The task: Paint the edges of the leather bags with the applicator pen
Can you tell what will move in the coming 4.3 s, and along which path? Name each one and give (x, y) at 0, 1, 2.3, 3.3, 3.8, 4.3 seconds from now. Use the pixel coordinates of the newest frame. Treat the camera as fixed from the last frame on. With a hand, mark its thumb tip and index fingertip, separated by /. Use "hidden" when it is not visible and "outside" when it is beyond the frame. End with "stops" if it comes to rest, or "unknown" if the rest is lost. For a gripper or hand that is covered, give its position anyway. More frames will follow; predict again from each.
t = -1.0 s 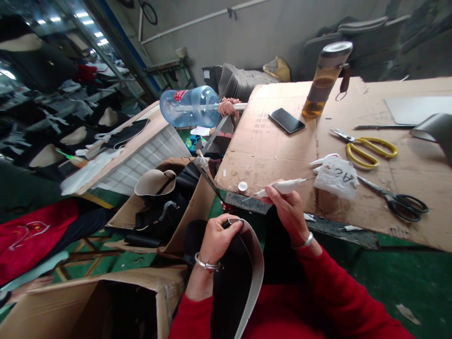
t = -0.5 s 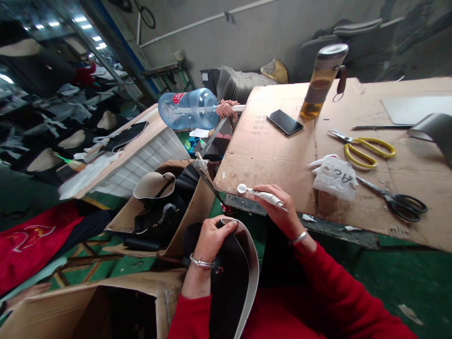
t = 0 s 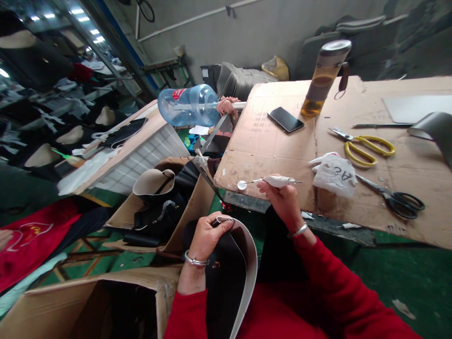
white applicator pen: (278, 181) (264, 201) (282, 227) (254, 243) (274, 236) (266, 239)
black leather bag with beige lining: (230, 278) (234, 288) (233, 297) (230, 305) (192, 308) (154, 311)
left hand: (233, 222)/(234, 225) (236, 232)/(235, 237) (232, 235)/(229, 244) (233, 242)/(235, 238) unknown
right hand: (261, 184)/(261, 185) (250, 210)/(251, 217) (263, 236)/(254, 230) (236, 245)/(235, 235) (249, 230)/(249, 219) (246, 231)/(249, 222)

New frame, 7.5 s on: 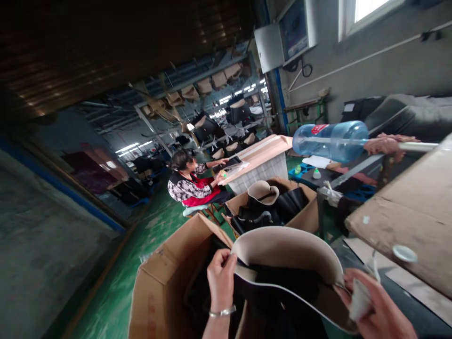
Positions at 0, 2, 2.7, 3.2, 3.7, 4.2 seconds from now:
white applicator pen: (361, 298) (342, 270) (355, 263) (362, 266) (361, 265) outside
black leather bag with beige lining: (291, 281) outside outside outside (352, 327) (356, 331)
left hand: (236, 254)/(234, 261) outside (315, 266)/(322, 248) (328, 267)/(329, 268) (340, 264)/(333, 265) (357, 276)/(357, 279)
right hand: (340, 292)/(350, 275) (332, 279)/(331, 258) (333, 260)/(342, 251) (335, 260)/(345, 254) (343, 257)/(344, 246) outside

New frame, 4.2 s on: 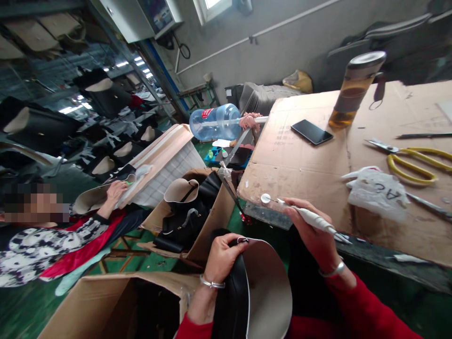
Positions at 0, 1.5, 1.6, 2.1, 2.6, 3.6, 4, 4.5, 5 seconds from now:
white applicator pen: (311, 218) (290, 212) (287, 213) (283, 215) (291, 211) (291, 210) (304, 199) (280, 219) (273, 221)
black leather bag with beige lining: (254, 292) (257, 293) (257, 295) (261, 292) (261, 283) (254, 290) (252, 293) (252, 299) (252, 300)
left hand: (248, 243)/(249, 244) (256, 238)/(255, 238) (256, 239)/(255, 239) (255, 240)/(256, 244) (251, 246)/(251, 250) (241, 238)/(239, 242) (242, 238)/(240, 239) (239, 240)/(235, 246) (240, 241)/(236, 247)
right hand: (287, 211)/(285, 204) (273, 214)/(271, 222) (270, 216)/(269, 223) (268, 219)/(269, 229) (274, 214)/(275, 226) (276, 209)/(275, 202) (286, 200)/(284, 197) (261, 224)/(260, 227) (257, 226)/(256, 230)

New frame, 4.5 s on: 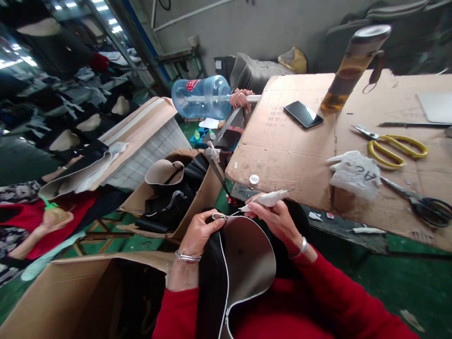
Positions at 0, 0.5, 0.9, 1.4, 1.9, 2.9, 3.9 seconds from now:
white applicator pen: (268, 199) (261, 201) (258, 198) (263, 209) (242, 230) (263, 229) (274, 238)
black leather bag with beige lining: (236, 271) (236, 272) (237, 275) (233, 277) (228, 283) (218, 291) (159, 209)
left hand: (226, 220)/(221, 226) (226, 221)/(223, 226) (228, 222)/(226, 225) (217, 226)/(214, 230) (211, 232)/(212, 231) (165, 221)/(165, 220) (109, 227)/(107, 227)
right hand: (249, 204)/(247, 207) (245, 206)/(243, 210) (244, 201)/(241, 206) (244, 209)/(238, 202) (226, 229)/(223, 220) (241, 222)/(241, 214) (247, 223)/(248, 215)

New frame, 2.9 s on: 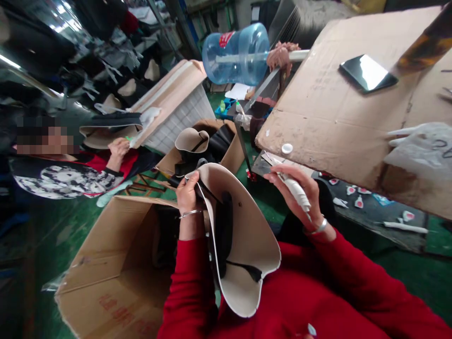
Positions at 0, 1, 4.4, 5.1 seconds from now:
white applicator pen: (295, 190) (306, 199) (277, 166) (258, 196)
black leather bag with beige lining: (237, 240) (201, 154) stops
black leather bag with beige lining: hidden hidden (210, 256) (236, 239)
left hand: (199, 174)/(197, 175) (153, 174)/(151, 175) (112, 229)/(119, 279) (180, 211)/(177, 255)
right hand: (271, 181)/(272, 175) (278, 183)/(280, 176) (251, 169)/(246, 160) (246, 205)/(251, 188)

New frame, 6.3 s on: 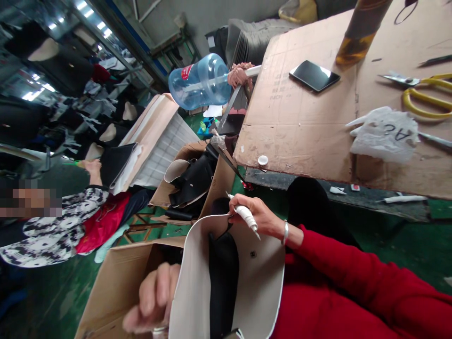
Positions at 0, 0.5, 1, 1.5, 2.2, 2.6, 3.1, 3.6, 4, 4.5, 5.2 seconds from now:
white applicator pen: (245, 216) (246, 210) (244, 206) (288, 182) (290, 173) (308, 151) (281, 179) (276, 180) (282, 177) (299, 166) (307, 158)
black leather bag with beige lining: (227, 278) (237, 269) (242, 272) (250, 259) (259, 251) (259, 251) (257, 256) (256, 257) (254, 257) (251, 254) (248, 256)
right hand: (227, 222)/(234, 215) (229, 214)/(235, 208) (226, 213)/(233, 203) (264, 178)/(260, 164) (273, 171)/(273, 163) (285, 155)/(284, 157) (266, 184)/(265, 193) (261, 186)/(262, 195) (266, 180)/(265, 190) (278, 166)/(278, 163) (284, 157)/(285, 154)

